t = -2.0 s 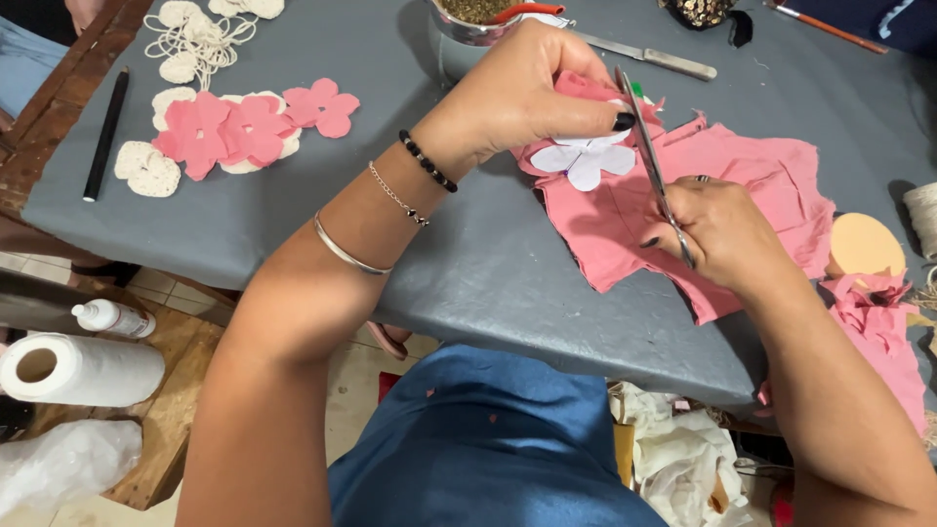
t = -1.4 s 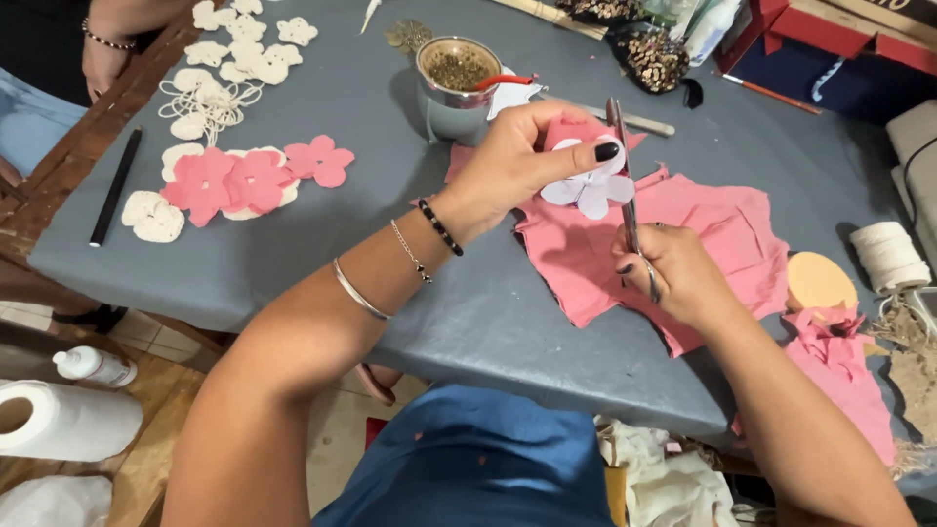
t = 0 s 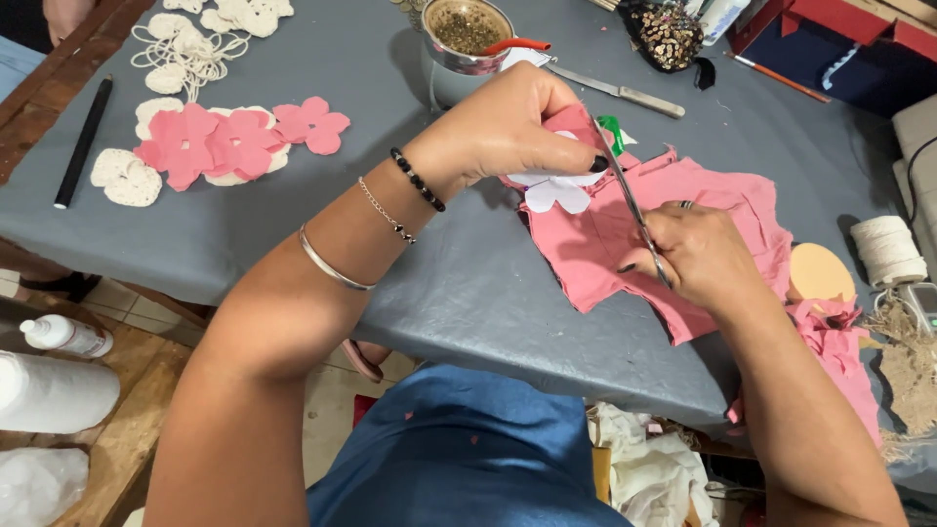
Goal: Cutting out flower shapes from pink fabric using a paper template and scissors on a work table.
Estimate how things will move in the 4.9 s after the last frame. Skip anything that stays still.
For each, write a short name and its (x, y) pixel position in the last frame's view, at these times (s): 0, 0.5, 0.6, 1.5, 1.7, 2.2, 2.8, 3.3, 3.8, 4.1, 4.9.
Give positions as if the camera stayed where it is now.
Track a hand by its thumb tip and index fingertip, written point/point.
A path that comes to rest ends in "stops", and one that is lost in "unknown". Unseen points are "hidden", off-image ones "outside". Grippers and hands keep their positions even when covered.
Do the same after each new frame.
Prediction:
metal scissors: (634, 208) (711, 174) (689, 172) (676, 173) (731, 166) (781, 161) (790, 157) (634, 207) (643, 188) stops
left hand: (580, 163)/(528, 143) (630, 216)/(617, 212) (631, 224)/(629, 212) (619, 206)/(623, 193) (665, 186)/(659, 173) (641, 192)/(626, 186) (632, 194)/(621, 180) (620, 123)/(607, 97) (621, 126)/(615, 86) (620, 122)/(616, 80) (627, 113)/(610, 81)
right hand: (624, 261)/(645, 248) (631, 234)/(630, 215) (620, 247)/(626, 226) (633, 221)/(651, 211) (659, 196)/(675, 201) (670, 191)/(676, 183) (684, 185)/(675, 184) (630, 245)/(607, 249) (623, 244)/(614, 251) (623, 246)/(615, 253) (632, 241)/(638, 252)

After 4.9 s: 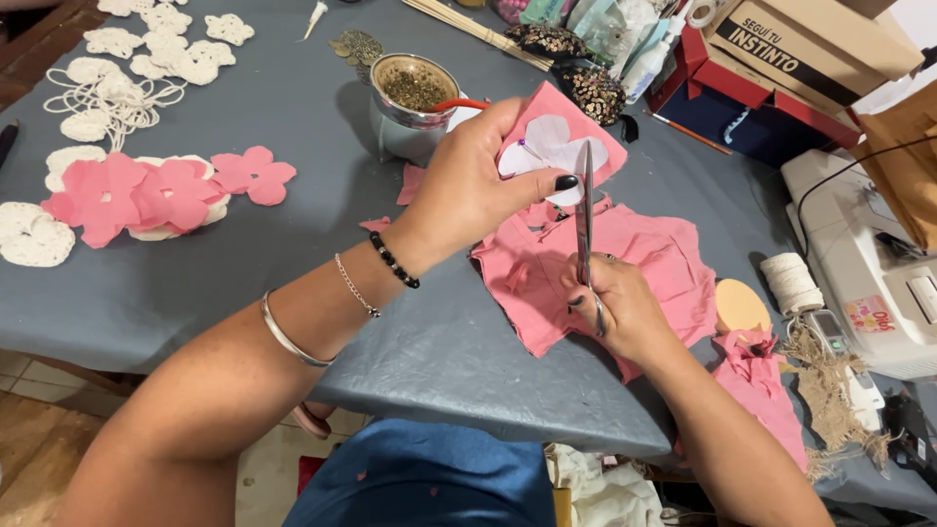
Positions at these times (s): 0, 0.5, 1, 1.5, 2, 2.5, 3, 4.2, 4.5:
metal scissors: (586, 237) (589, 241) (585, 240) (582, 240) (580, 239) (592, 247) stops
left hand: (564, 175)/(548, 146) (577, 187)/(547, 156) (562, 182)/(540, 147) (555, 179)/(561, 113) (554, 177)/(557, 112) (567, 203)/(556, 157) (585, 206)/(579, 190) (569, 217)/(574, 210) (586, 210)/(581, 214)
right hand: (577, 291)/(582, 298) (577, 291)/(586, 300) (577, 294)/(579, 300) (574, 295)/(579, 298) (572, 296)/(576, 298) (574, 308)/(576, 296) (585, 315)/(577, 302) (579, 320)/(575, 300) (578, 319)/(575, 303)

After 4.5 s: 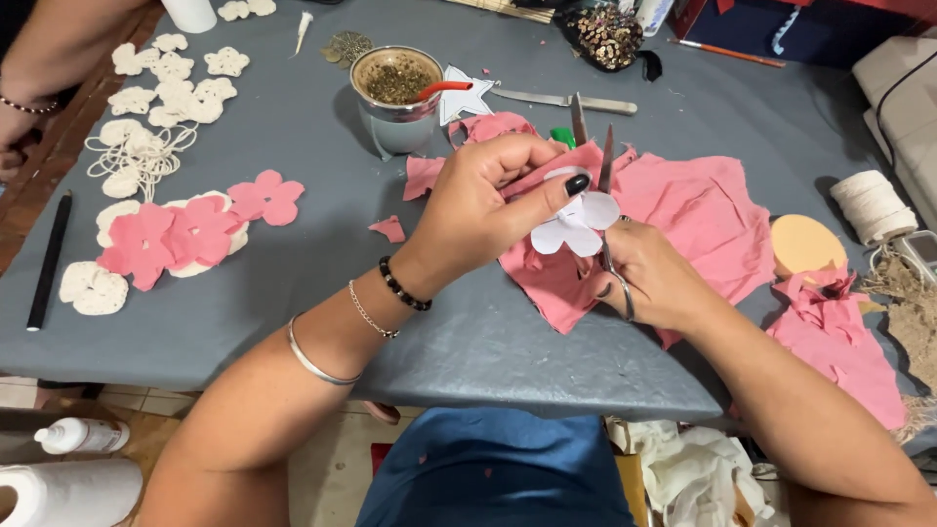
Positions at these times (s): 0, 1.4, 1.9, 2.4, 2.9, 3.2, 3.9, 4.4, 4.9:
metal scissors: (603, 220) (591, 223) (598, 212) (594, 203) (628, 270) (625, 279) (627, 302) (631, 316) (630, 325)
left hand: (572, 179)/(568, 184) (549, 164)/(550, 168) (549, 156)/(552, 157) (542, 154)/(549, 147) (590, 230)/(597, 222) (590, 258)/(589, 253) (571, 276)/(571, 273) (564, 278)/(565, 281) (559, 295)/(560, 292)
right hand: (591, 292)/(594, 273) (571, 278)/(590, 279) (582, 269)/(595, 271) (585, 278)/(591, 273) (616, 349)/(618, 327) (616, 362)/(619, 347) (614, 386)/(620, 368) (624, 393)/(634, 374) (628, 404)/(639, 382)

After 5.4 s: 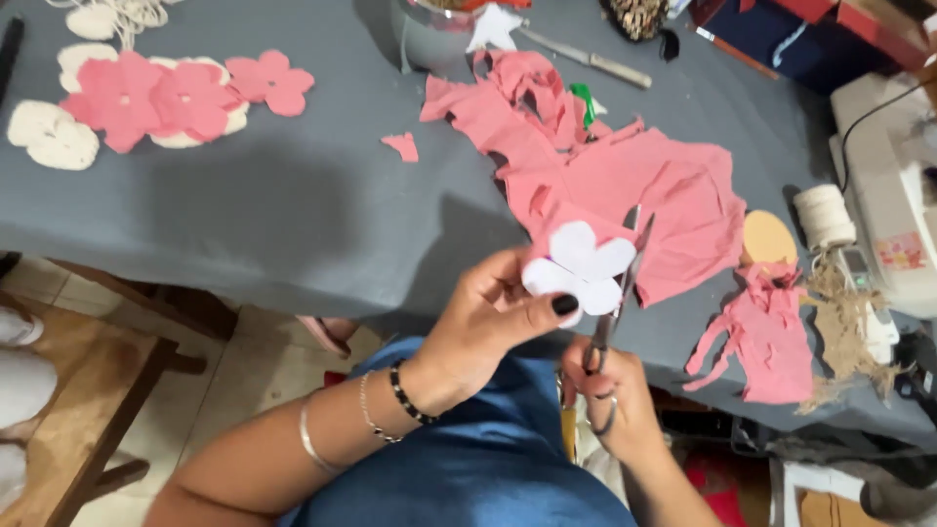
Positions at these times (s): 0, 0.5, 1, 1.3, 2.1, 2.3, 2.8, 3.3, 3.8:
metal scissors: (608, 319) (583, 340) (584, 348) (584, 348) (578, 351) (577, 346) (582, 342) (577, 344) (575, 351)
left hand: (561, 304)/(544, 277) (563, 304)/(537, 330) (567, 319)/(575, 318) (560, 318)/(561, 309) (554, 321)/(557, 307) (551, 317)/(558, 296) (550, 298)/(509, 289) (555, 283)/(516, 286) (545, 284)/(490, 267)
right hand: (606, 386)/(581, 398) (568, 415)/(553, 412) (573, 417)/(556, 416) (575, 419)/(560, 418) (571, 417)/(558, 419) (571, 411)/(562, 418) (575, 397)/(565, 405) (565, 405)/(563, 415) (558, 417)/(560, 425)

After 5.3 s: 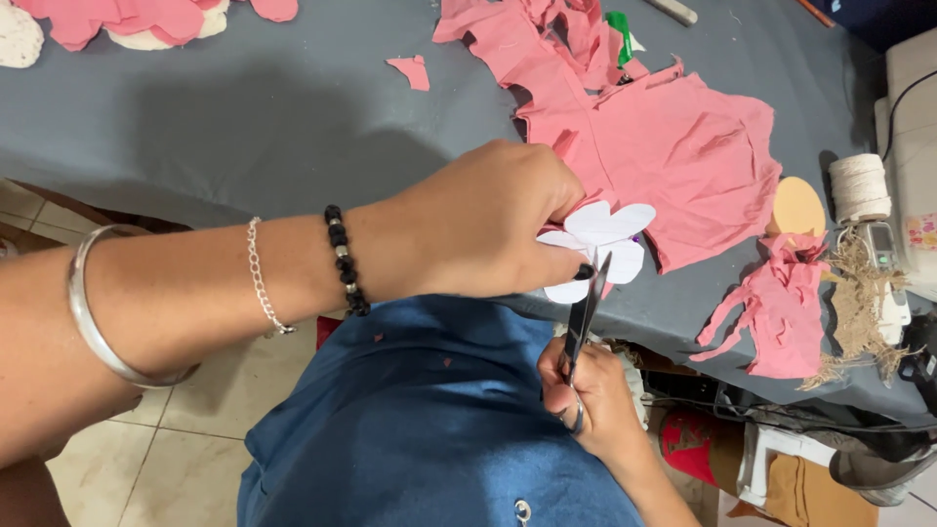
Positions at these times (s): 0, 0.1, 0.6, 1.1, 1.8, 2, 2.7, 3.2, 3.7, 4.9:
metal scissors: (580, 325) (581, 323) (579, 326) (579, 326) (581, 363) (573, 367) (572, 368) (575, 367) (579, 378) (598, 372)
left hand: (563, 259)/(513, 220) (563, 261)/(513, 223) (559, 269)/(511, 234) (560, 270)/(509, 241) (569, 312)/(536, 322) (560, 319)/(505, 309) (555, 326)/(565, 280) (560, 322)/(560, 289) (590, 352)/(575, 301) (633, 346)/(615, 342)
right hand: (564, 399)/(562, 393) (567, 403)/(560, 392) (568, 397)/(559, 388) (566, 392)/(559, 384) (587, 439)/(552, 400) (570, 442)/(547, 398) (563, 433)/(541, 401) (562, 429)/(548, 400) (582, 455)/(550, 401) (614, 451)/(557, 409)

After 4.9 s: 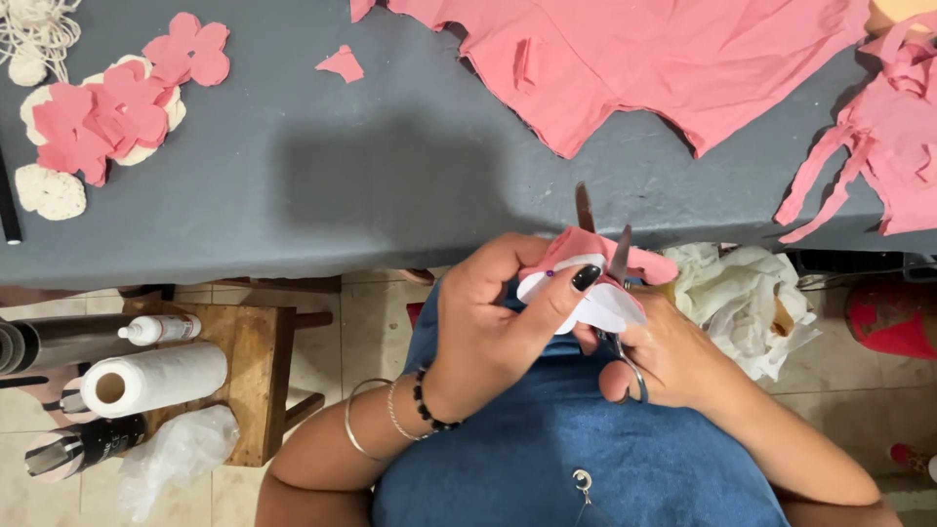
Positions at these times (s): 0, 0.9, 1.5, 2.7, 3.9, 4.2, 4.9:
metal scissors: (611, 300) (602, 284) (599, 282) (613, 247) (629, 145) (627, 131) (660, 114)
left hand: (583, 277)/(571, 276) (558, 257)/(552, 259) (538, 254)/(532, 247) (537, 222)/(546, 235) (570, 130)/(589, 115) (567, 110)/(584, 95) (576, 75)/(561, 88)
right hand: (625, 386)/(589, 346) (601, 365)/(589, 336) (585, 358)/(594, 337) (597, 349)/(613, 321) (617, 243)/(644, 216) (619, 218)/(642, 196) (646, 192)/(674, 180)

